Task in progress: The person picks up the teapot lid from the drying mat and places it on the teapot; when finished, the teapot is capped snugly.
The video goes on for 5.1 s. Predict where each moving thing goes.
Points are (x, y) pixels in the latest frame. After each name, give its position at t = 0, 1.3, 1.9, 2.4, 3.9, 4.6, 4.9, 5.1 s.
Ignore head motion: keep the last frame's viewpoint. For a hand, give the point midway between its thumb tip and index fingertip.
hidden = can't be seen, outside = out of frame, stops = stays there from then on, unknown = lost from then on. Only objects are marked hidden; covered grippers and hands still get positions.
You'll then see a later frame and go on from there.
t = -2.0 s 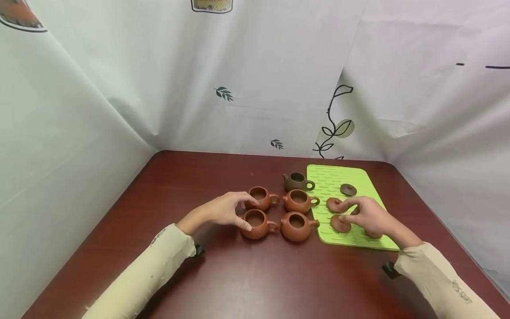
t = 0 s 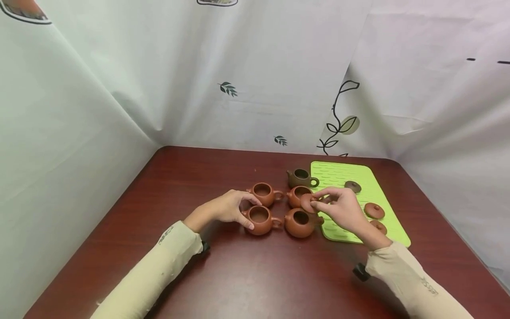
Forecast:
reddish-brown clay teapot lid: (309, 203) (265, 210) (259, 212) (257, 214) hidden hidden hidden hidden
left hand: (254, 219) (254, 219) (254, 219) (255, 219) (297, 220) stops
right hand: (309, 203) (263, 210) (256, 212) (255, 213) (343, 213) (373, 224) (378, 228) (378, 230)

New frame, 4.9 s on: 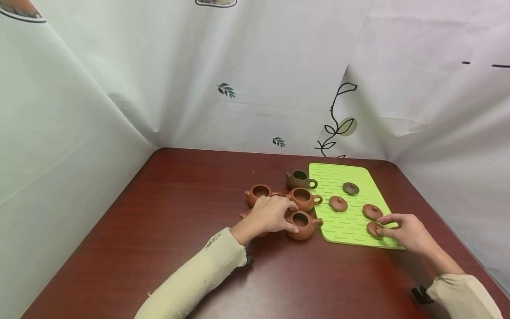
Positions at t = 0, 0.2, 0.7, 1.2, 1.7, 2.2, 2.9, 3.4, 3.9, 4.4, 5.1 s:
reddish-brown clay teapot lid: (375, 229) (375, 230) (372, 229) (360, 225) (345, 221) (328, 219) (308, 219) (303, 218) stops
left hand: (296, 224) (296, 224) (295, 224) (295, 225) (295, 224) (295, 224) (295, 224) (295, 224) (295, 224) (295, 224) (264, 191)
right hand: (377, 230) (377, 231) (374, 231) (361, 228) (346, 225) (328, 222) (307, 221) (303, 220) (301, 220) (301, 220) (330, 198)

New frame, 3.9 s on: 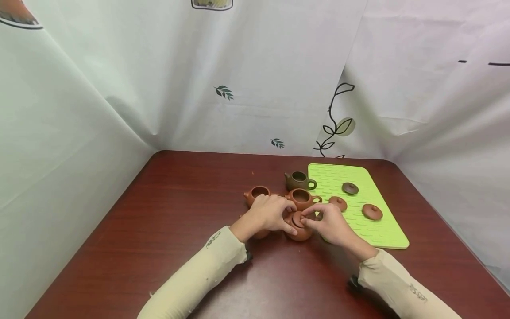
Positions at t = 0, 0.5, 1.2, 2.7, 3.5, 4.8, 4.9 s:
reddish-brown clay teapot lid: (338, 204) (338, 204) (338, 204) (336, 204) (322, 193) (280, 190) (278, 191)
left hand: (294, 225) (294, 225) (262, 192) (254, 196) stops
right hand: (300, 221) (300, 221) (329, 198) (337, 200) (323, 191) (279, 190) (276, 190)

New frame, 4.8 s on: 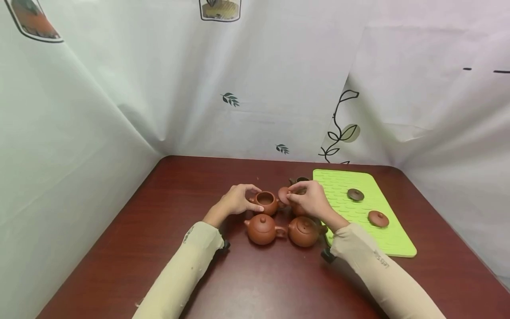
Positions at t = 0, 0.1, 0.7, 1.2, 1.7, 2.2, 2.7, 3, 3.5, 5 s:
reddish-brown clay teapot lid: (285, 195) (283, 196) (271, 194) (267, 194) stops
left hand: (259, 202) (259, 202) (260, 201) (259, 202) (259, 202) (259, 201) (260, 202) (259, 198) (280, 195) (305, 202)
right hand: (284, 195) (281, 195) (270, 194) (265, 194) (262, 196) (260, 196) (278, 192) (294, 192) (310, 193) (364, 205)

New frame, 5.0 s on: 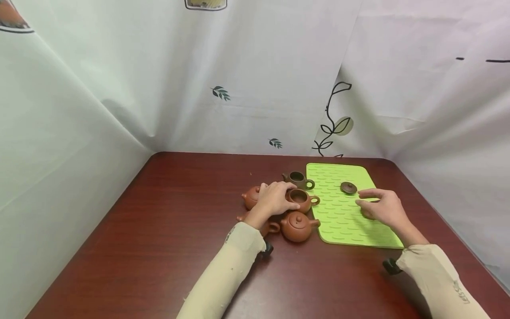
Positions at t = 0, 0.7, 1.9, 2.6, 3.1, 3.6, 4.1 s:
reddish-brown clay teapot lid: (369, 212) (370, 211) (366, 209) (358, 202) (352, 199) (346, 196) (338, 195)
right hand: (356, 199) (370, 205) (367, 206) (359, 198) (354, 197) (348, 194) (341, 193)

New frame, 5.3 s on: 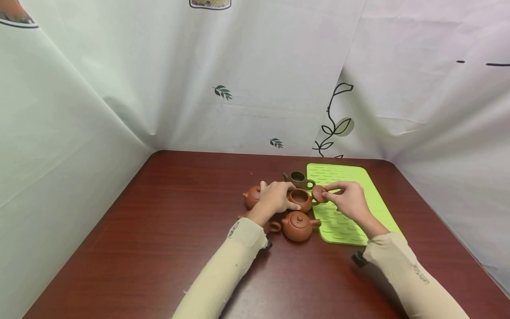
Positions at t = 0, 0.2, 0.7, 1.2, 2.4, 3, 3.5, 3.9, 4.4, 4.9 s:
reddish-brown clay teapot lid: (320, 194) (317, 194) (309, 193) (304, 194) (299, 195) stops
left hand: (296, 198) (296, 198) (295, 198) (295, 198) (295, 199) (295, 200) (295, 200) (295, 202) (292, 180) (293, 175)
right hand: (322, 193) (318, 192) (312, 193) (306, 193) (299, 194) (298, 194) (298, 194) (303, 193) (320, 185) (338, 181)

